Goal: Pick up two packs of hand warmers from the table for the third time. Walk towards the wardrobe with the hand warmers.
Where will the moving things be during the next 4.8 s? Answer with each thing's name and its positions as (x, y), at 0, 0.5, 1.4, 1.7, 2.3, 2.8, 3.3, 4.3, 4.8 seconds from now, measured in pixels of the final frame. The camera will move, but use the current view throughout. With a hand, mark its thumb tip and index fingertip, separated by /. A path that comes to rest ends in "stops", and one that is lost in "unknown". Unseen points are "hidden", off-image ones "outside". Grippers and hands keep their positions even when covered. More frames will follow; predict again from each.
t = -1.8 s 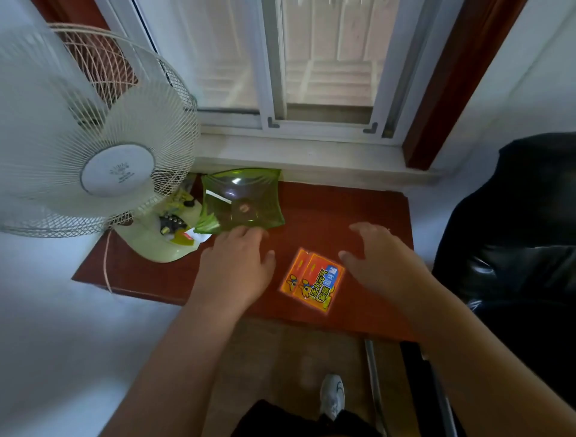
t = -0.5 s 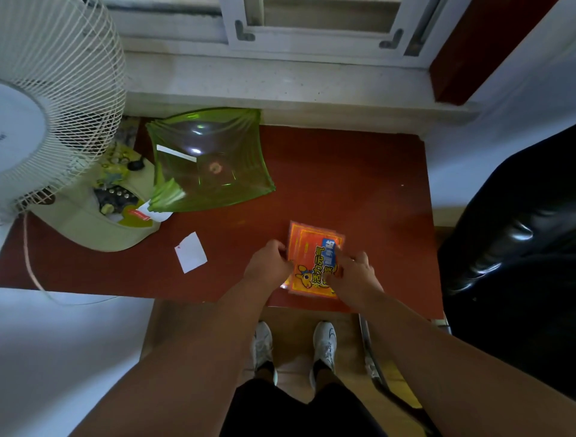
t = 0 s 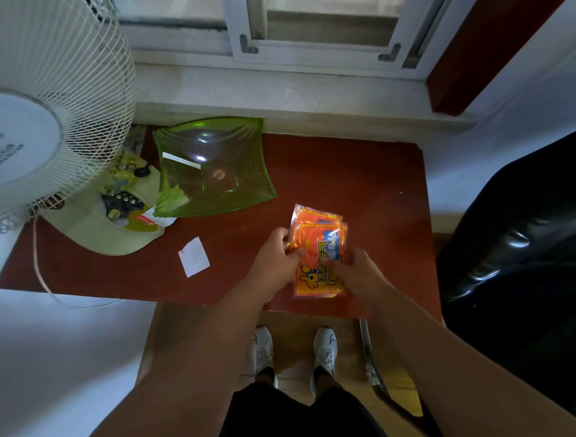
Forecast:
orange hand warmer pack: (320, 260) (376, 194) (507, 178) (540, 235) outside hidden hidden hidden hidden
orange hand warmer pack: (315, 241) (284, 199) (354, 163) (392, 180) outside hidden hidden hidden hidden
left hand: (303, 248)/(297, 238) (281, 199)/(286, 171) (345, 157)/(332, 84) (384, 169)/(399, 117) outside unknown
right hand: (319, 263)/(327, 255) (379, 194)/(387, 183) (524, 174)/(556, 163) (557, 234)/outside outside unknown

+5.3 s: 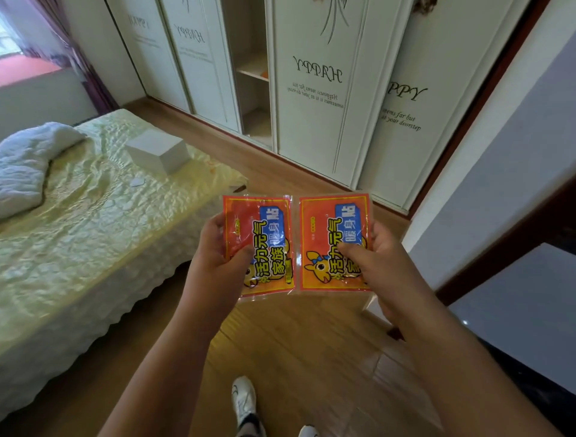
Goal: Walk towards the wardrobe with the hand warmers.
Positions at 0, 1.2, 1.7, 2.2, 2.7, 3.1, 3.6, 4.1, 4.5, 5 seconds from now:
orange hand warmer pack: (335, 242) (290, 132) (311, 98) (306, 91) (283, 72) (280, 69) (291, 43) (292, 43) (274, 33) (263, 29)
orange hand warmer pack: (259, 246) (240, 129) (268, 98) (267, 83) (248, 65) (245, 58) (262, 40) (263, 42) (245, 32) (238, 29)
left hand: (250, 250)/(241, 216) (235, 129)/(231, 110) (262, 102)/(261, 79) (263, 87)/(261, 64) (246, 67)/(242, 49) (245, 57)/(239, 44) (259, 38)/(255, 30) (261, 40)/(257, 34) (243, 30)/(240, 24) (235, 27)/(232, 21)
right hand: (335, 243)/(339, 226) (290, 130)/(296, 123) (313, 96)/(316, 90) (307, 89)/(310, 84) (283, 70)/(287, 68) (280, 68)/(283, 63) (291, 40)/(295, 38) (292, 39)/(295, 39) (274, 31)/(276, 28) (264, 26)/(266, 24)

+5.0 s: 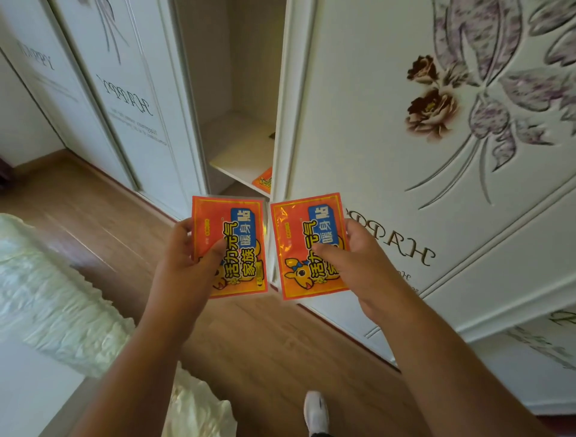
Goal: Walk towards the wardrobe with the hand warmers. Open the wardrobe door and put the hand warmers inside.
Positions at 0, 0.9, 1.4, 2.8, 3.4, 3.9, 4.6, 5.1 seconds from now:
orange hand warmer pack: (311, 246) (253, 158) (255, 146) (169, 106) (211, 85) (240, 83) (250, 93) (247, 92)
orange hand warmer pack: (229, 247) (192, 189) (198, 165) (109, 110) (167, 81) (205, 70) (228, 86) (240, 88)
left hand: (221, 238)/(211, 224) (182, 183)/(168, 174) (188, 160)/(175, 149) (102, 106)/(93, 97) (161, 78)/(156, 67) (204, 69)/(203, 59) (223, 84)/(231, 77) (241, 86)/(246, 82)
right hand: (313, 242)/(317, 229) (253, 157)/(251, 147) (256, 144)/(254, 136) (167, 104)/(168, 98) (212, 83)/(214, 80) (242, 81)/(245, 80) (249, 94)/(255, 91) (249, 93)/(255, 92)

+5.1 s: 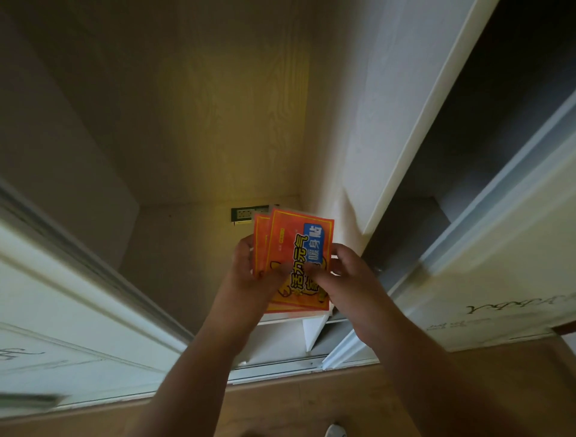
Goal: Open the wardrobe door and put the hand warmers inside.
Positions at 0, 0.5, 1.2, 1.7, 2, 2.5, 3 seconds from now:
orange hand warmer pack: (300, 261) (285, 262) (284, 283) (286, 296) (291, 299) (299, 290) (298, 289)
left hand: (290, 262)/(274, 238) (270, 276)/(271, 240) (257, 303)/(272, 274) (267, 311)/(259, 283) (276, 312)/(269, 285) (291, 305)/(289, 280) (290, 304)/(287, 280)
right hand: (304, 258)/(311, 250) (306, 268)/(312, 251) (303, 284)/(304, 268) (299, 309)/(296, 286) (300, 311)/(290, 300) (302, 299)/(297, 298) (299, 289)/(300, 289)

